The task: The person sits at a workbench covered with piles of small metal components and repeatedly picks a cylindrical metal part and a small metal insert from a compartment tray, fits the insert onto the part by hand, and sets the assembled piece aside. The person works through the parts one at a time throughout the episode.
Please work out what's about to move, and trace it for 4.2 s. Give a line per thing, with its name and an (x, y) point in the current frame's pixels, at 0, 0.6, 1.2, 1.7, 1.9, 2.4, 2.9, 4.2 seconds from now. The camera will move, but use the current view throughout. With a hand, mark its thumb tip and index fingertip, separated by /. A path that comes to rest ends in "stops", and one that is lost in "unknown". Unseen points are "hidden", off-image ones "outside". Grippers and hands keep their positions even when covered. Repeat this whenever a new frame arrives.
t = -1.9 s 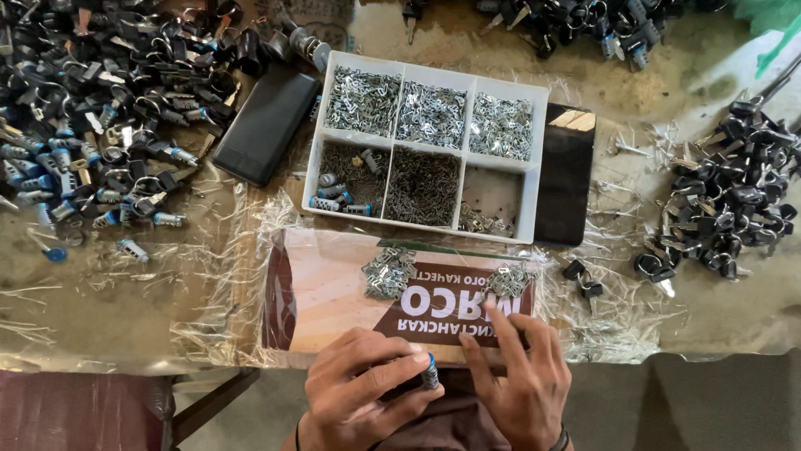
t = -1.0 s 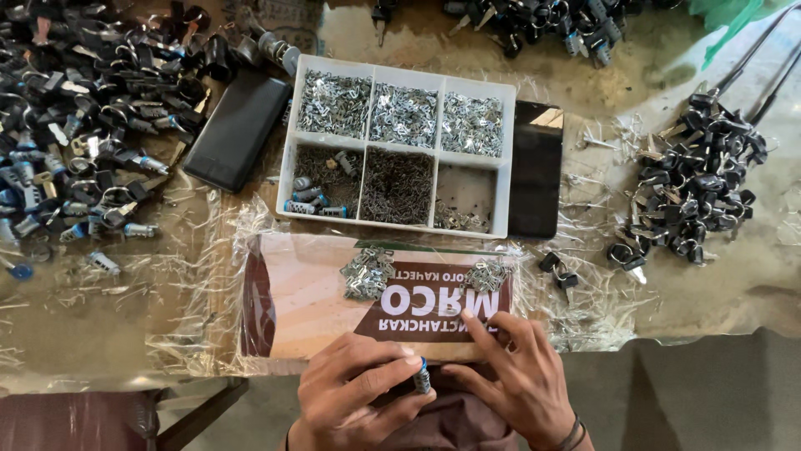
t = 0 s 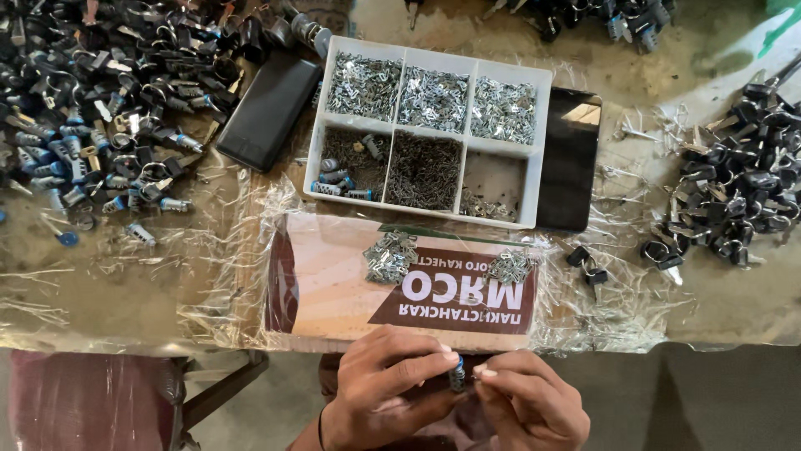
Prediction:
blue-capped lock cylinder: (457, 373) (454, 375) (445, 383) (386, 358) (374, 356) (364, 356) (342, 352) (284, 337)
bunch of small silver lock wafers: hidden hidden hidden hidden hidden (364, 76) (359, 78) (303, 257)
left hand: (457, 391)/(450, 357) (455, 394)/(452, 355) (452, 409)/(437, 365) (396, 377)/(370, 342) (386, 375)/(358, 342) (373, 377)/(346, 342) (356, 369)/(325, 335) (303, 353)/(264, 324)
right hand: (476, 380)/(488, 370) (473, 379)/(489, 365) (465, 364)/(460, 343) (408, 114)/(404, 80) (360, 96)/(362, 69) (374, 76)/(360, 71) (351, 85)/(346, 70) (337, 336)/(343, 279)

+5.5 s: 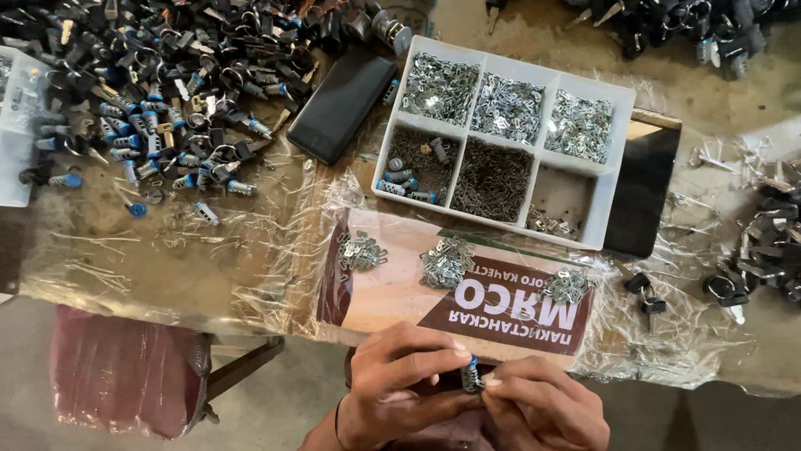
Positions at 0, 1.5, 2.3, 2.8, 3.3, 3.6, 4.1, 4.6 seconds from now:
blue-capped lock cylinder: (471, 373) (435, 345) (455, 359) (433, 356) (430, 345) (434, 342) (444, 347) (451, 351)
left hand: (474, 392)/(462, 352) (443, 367)/(423, 322) (460, 381)/(447, 339) (439, 375)/(423, 335) (439, 365)/(422, 325) (441, 362)/(424, 324) (447, 364)/(434, 324) (458, 370)/(442, 328)
right hand: (483, 386)/(494, 378) (445, 342)/(474, 294) (477, 364)/(477, 345) (446, 308)/(450, 290) (458, 288)/(463, 276) (465, 293)/(471, 281) (458, 366)/(467, 356) (466, 369)/(468, 355)

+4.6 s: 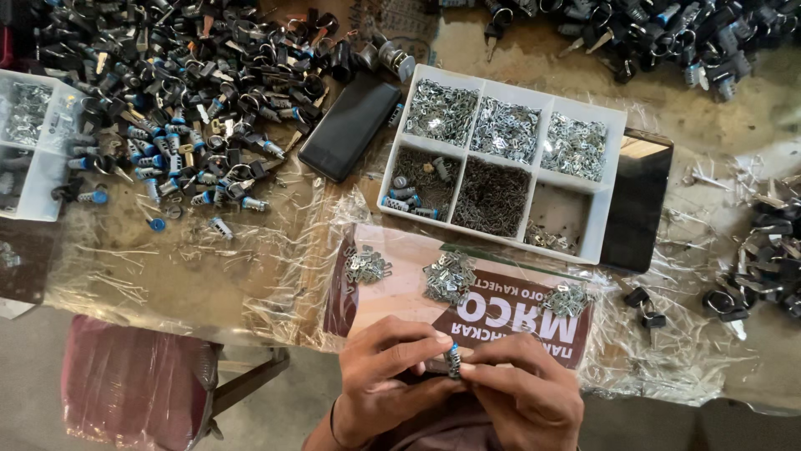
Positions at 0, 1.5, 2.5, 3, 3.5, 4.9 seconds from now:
blue-capped lock cylinder: (453, 362) (478, 366) (474, 370) (466, 349) (482, 353) (479, 366)
pair of black-headed keys on a ring: (645, 308) (645, 308) (645, 308) (645, 308) (561, 385) (526, 367)
left hand: (460, 381)/(445, 339) (465, 377)/(461, 360) (479, 394)/(491, 372) (465, 358)/(465, 345) (477, 364)/(482, 347) (436, 362)/(429, 347)
right hand: (468, 381)/(470, 366) (487, 382)/(497, 367) (473, 385)/(483, 377) (633, 304)/(672, 289) (567, 386)/(578, 366) (514, 369)/(509, 357)

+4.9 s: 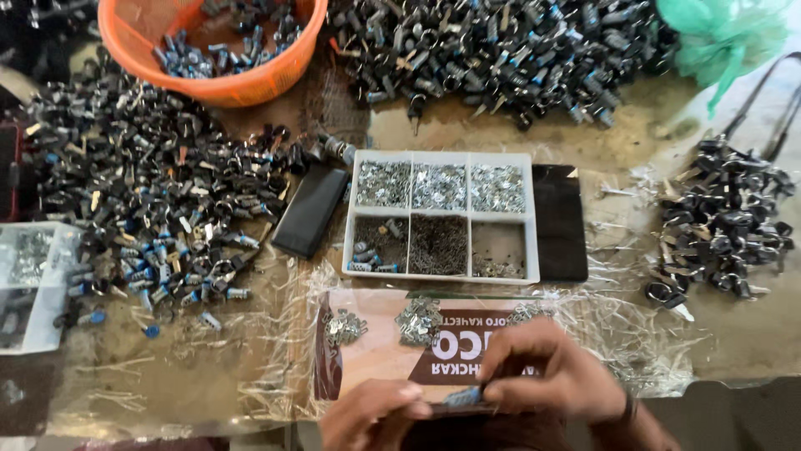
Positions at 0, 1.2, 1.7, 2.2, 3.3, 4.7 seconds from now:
left hand: (423, 404)/(413, 390) (369, 321)/(310, 283) (360, 314)/(317, 278) (466, 340)/(433, 292) (384, 276)/(382, 243) (468, 331)/(472, 289)
right hand: (494, 394)/(488, 384) (479, 408)/(482, 397) (502, 388)/(507, 380) (491, 400)/(491, 375) (499, 386)/(506, 365) (484, 305)/(478, 279)

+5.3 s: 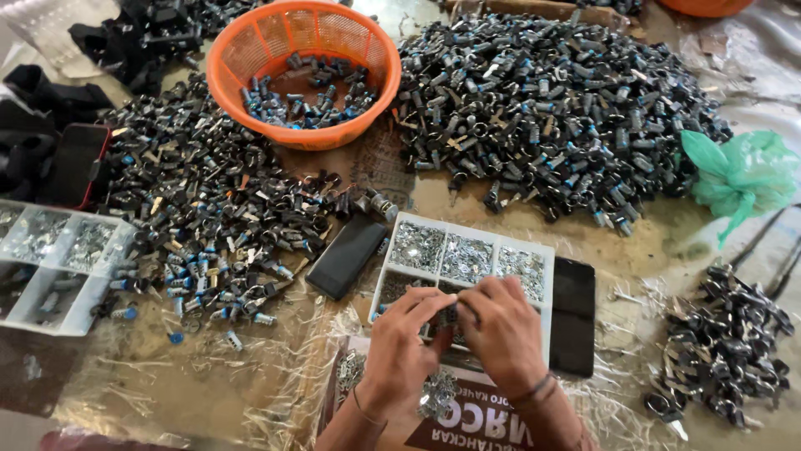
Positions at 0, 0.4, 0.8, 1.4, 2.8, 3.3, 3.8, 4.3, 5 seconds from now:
right hand: (457, 306)/(461, 296) (467, 314)/(469, 310) (469, 318)/(467, 319) (476, 317)/(471, 320) (469, 318)/(468, 298) (471, 316)/(470, 313) (472, 325)/(471, 319) (465, 316)/(467, 302) (463, 302)/(468, 294)

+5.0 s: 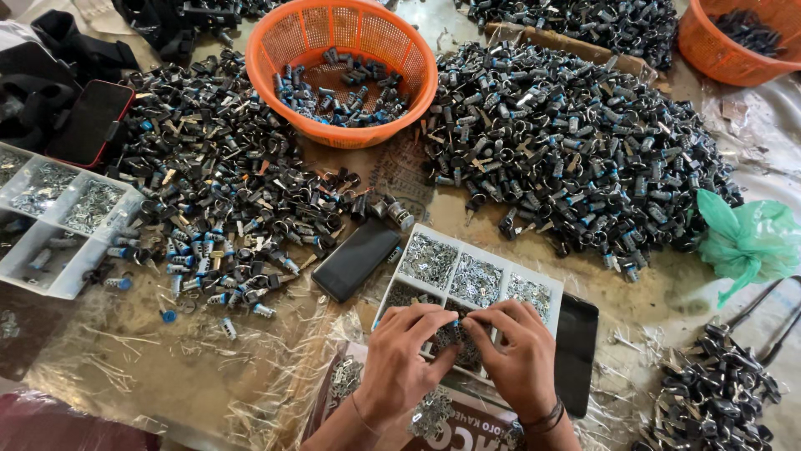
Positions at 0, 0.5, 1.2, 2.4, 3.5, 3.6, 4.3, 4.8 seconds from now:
right hand: (468, 323)/(473, 316) (472, 335)/(469, 330) (474, 337)/(474, 329) (474, 336)/(472, 338) (479, 338)/(476, 337) (478, 338)/(475, 337) (472, 350)/(475, 340) (485, 329)/(488, 321)

